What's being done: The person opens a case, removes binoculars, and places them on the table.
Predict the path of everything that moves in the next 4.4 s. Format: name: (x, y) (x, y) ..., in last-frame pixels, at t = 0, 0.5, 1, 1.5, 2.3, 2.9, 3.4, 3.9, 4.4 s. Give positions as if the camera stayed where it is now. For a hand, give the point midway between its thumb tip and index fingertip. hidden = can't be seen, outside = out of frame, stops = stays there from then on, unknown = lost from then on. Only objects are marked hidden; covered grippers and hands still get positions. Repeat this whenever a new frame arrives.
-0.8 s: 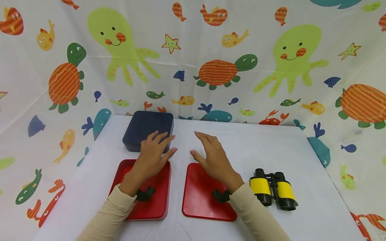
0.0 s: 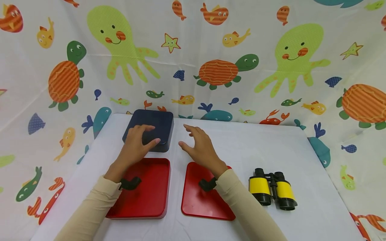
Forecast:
left hand: (152, 135) (140, 129) (133, 126) (130, 125) (130, 125) (130, 123) (129, 125) (128, 125) (135, 124)
right hand: (177, 134) (173, 131) (168, 131) (167, 130) (165, 131) (165, 128) (164, 128) (165, 127) (174, 127)

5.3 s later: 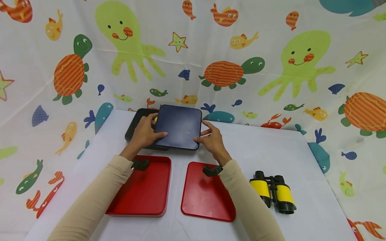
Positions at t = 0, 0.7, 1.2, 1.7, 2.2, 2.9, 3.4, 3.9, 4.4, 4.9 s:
dark blue square lid: (178, 127) (192, 130) (201, 132) (206, 133) (209, 137) stops
left hand: (158, 123) (174, 125) (182, 127) (188, 129) (191, 133) (192, 136) (192, 137) (192, 137) (190, 132) (179, 127)
right hand: (195, 129) (208, 131) (216, 134) (222, 135) (223, 138) (223, 139) (222, 140) (221, 139) (213, 132) (198, 127)

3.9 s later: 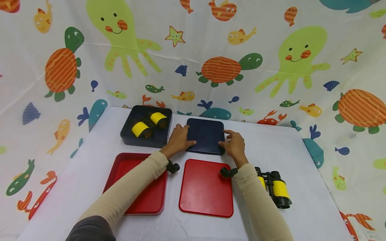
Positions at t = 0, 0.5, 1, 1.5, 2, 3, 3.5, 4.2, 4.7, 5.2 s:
left hand: (189, 134) (187, 129) (176, 124) (164, 123) (151, 122) (138, 126) (137, 127) (132, 126) stops
right hand: (219, 136) (210, 129) (195, 125) (180, 122) (168, 121) (158, 118) (156, 119) (153, 123) (157, 124) (157, 124)

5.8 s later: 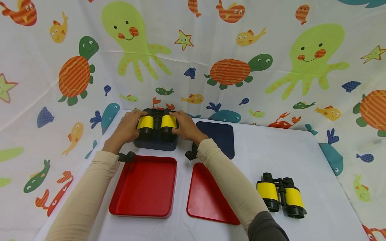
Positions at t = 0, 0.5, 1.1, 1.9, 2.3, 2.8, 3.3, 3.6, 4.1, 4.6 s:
yellow and black binoculars: (157, 124) (161, 122) (170, 120) (184, 121) (192, 122) (201, 125) (210, 128) (215, 130) (225, 133) (234, 137)
left hand: (138, 123) (142, 121) (150, 119) (166, 120) (174, 122) (184, 125) (192, 127) (198, 129) (209, 131) (218, 134)
right hand: (166, 121) (170, 120) (180, 120) (195, 121) (203, 123) (212, 126) (221, 129) (227, 132) (237, 135) (247, 139)

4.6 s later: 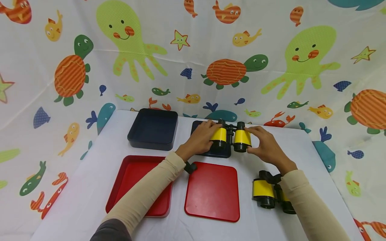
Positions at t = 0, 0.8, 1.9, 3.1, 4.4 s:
yellow and black binoculars: (230, 136) (241, 139) (255, 141) (262, 145) (262, 146)
left hand: (215, 134) (226, 137) (241, 139) (249, 143) (249, 142)
right hand: (243, 138) (254, 142) (268, 144) (274, 148) (275, 144)

